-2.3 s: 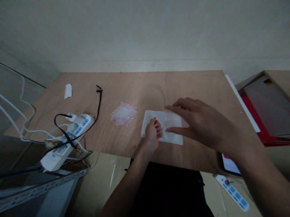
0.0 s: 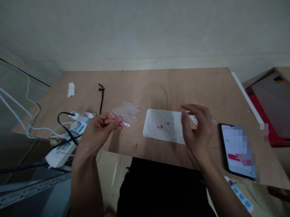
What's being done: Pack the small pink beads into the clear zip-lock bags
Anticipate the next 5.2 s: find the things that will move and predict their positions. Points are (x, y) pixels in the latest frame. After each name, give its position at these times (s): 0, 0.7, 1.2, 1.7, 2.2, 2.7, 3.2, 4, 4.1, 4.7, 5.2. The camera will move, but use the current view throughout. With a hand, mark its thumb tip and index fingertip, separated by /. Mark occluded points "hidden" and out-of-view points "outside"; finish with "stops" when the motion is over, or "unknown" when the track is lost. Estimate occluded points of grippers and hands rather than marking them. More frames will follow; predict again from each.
clear zip-lock bag: (121, 117) (163, 111) (161, 110) (159, 116) (163, 121) (163, 131) (170, 134) (158, 133) (157, 130) (192, 114) (195, 115)
left hand: (123, 119)/(122, 125) (170, 106)/(164, 116) (164, 109)/(167, 112) (163, 113)/(162, 117) (165, 120)/(163, 125) (158, 124)/(155, 132) (162, 124)/(154, 132) (159, 117)/(161, 123) (159, 117)/(160, 122) (169, 113)/(167, 118) (167, 114)/(165, 119)
right hand: (183, 114)/(180, 108) (166, 113)/(161, 117) (166, 116)/(164, 113) (162, 121)/(157, 117) (165, 121)/(162, 125) (160, 145)/(160, 113) (163, 140)/(162, 123) (161, 124)/(161, 132) (163, 123)/(162, 128) (186, 116)/(196, 105) (186, 116)/(202, 105)

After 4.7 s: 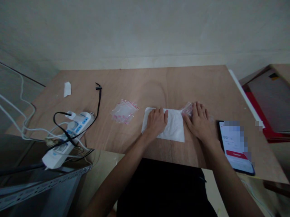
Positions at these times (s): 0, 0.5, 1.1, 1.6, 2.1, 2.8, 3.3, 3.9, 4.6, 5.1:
clear zip-lock bag: (125, 111) (125, 111) (129, 110) (129, 110) (131, 111) (149, 114) (147, 112) (156, 119) (163, 130) (158, 126)
left hand: (168, 111)/(166, 116) (166, 112)/(164, 117) (127, 105)/(123, 109) (125, 104)/(124, 109) (126, 102)/(125, 112) (150, 114)/(151, 115) (152, 114)/(151, 121) (157, 119)/(158, 128) (154, 120)/(153, 132) (151, 111)/(157, 114)
right hand: (185, 114)/(195, 103) (185, 114)/(201, 102) (188, 113)/(200, 101) (187, 114)/(196, 103) (173, 113)/(167, 110) (151, 122)/(147, 114) (153, 123)/(146, 121) (157, 123)/(149, 122) (153, 147)/(153, 113) (155, 131)/(152, 123)

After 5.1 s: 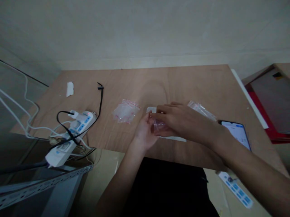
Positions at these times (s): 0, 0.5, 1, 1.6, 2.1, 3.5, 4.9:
clear zip-lock bag: (160, 125) (162, 122) (196, 110) stops
clear zip-lock bag: hidden hidden (126, 111) (126, 111) (131, 109) (164, 117) (183, 118)
left hand: (153, 111)/(159, 113) (160, 112)/(164, 118) (168, 111)/(168, 117) (170, 113)/(167, 117) (130, 101)/(126, 109) (164, 113)/(164, 125) (157, 99)/(162, 112)
right hand: (157, 130)/(154, 122) (157, 125)/(160, 121) (189, 109)/(197, 103) (187, 113)/(197, 104) (191, 112)/(201, 103) (164, 122)/(161, 117) (185, 131)/(177, 110)

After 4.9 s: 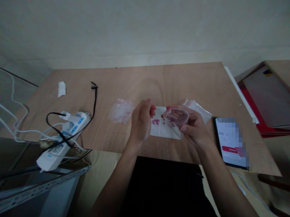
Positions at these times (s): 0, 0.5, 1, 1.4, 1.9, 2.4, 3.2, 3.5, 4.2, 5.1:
clear zip-lock bag: (176, 117) (157, 128) (177, 107) (188, 108) stops
clear zip-lock bag: hidden hidden (122, 111) (122, 111) (122, 111) (124, 106) (125, 109) (125, 109) (161, 120) (170, 125)
right hand: (178, 129)/(170, 109) (160, 121)/(157, 126) (168, 115)/(166, 96) (181, 109)/(189, 98) (179, 111)/(194, 98) (182, 110)/(198, 97) (184, 110)/(194, 99) (186, 111)/(193, 98) (162, 119)/(160, 121) (160, 136)/(163, 108)

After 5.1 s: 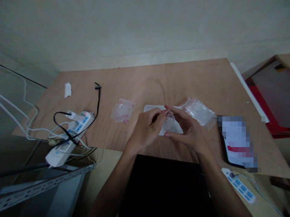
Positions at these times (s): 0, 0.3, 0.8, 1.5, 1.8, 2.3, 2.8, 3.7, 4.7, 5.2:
clear zip-lock bag: (170, 123) (171, 120) (159, 123) (193, 106) (195, 110) (199, 114) stops
clear zip-lock bag: hidden hidden (122, 110) (122, 110) (122, 110) (122, 110) (123, 104) (143, 107) (155, 113) (158, 114)
left hand: (166, 112)/(162, 124) (160, 107)/(157, 118) unknown
right hand: (161, 134)/(164, 107) (164, 124)/(165, 107) (164, 117)/(161, 120) (185, 108)/(192, 95) (181, 113)/(190, 101) (183, 113)/(202, 98) (188, 112)/(202, 99) (152, 112)/(151, 106) (160, 116)/(153, 115) (162, 115)/(156, 114)

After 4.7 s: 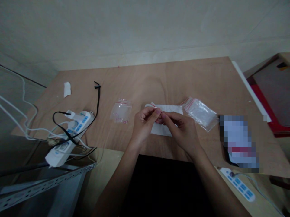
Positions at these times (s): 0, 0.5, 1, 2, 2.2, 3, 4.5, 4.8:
clear zip-lock bag: (157, 113) (160, 113) (165, 113) (166, 123) (167, 123) (159, 120) (195, 108) (195, 108)
left hand: (163, 109)/(161, 115) (163, 111)/(164, 119) (165, 117)/(165, 120) (159, 118)/(156, 128) (158, 117)/(154, 128) (160, 107)/(165, 115) (125, 101)/(125, 106) (127, 101)/(122, 108)
right hand: (161, 115)/(154, 115) (163, 115)/(157, 113) (165, 113)/(158, 116) (158, 137)/(161, 108) (158, 133)/(161, 111) (159, 122)/(162, 119) (190, 112)/(212, 97) (191, 111)/(209, 98)

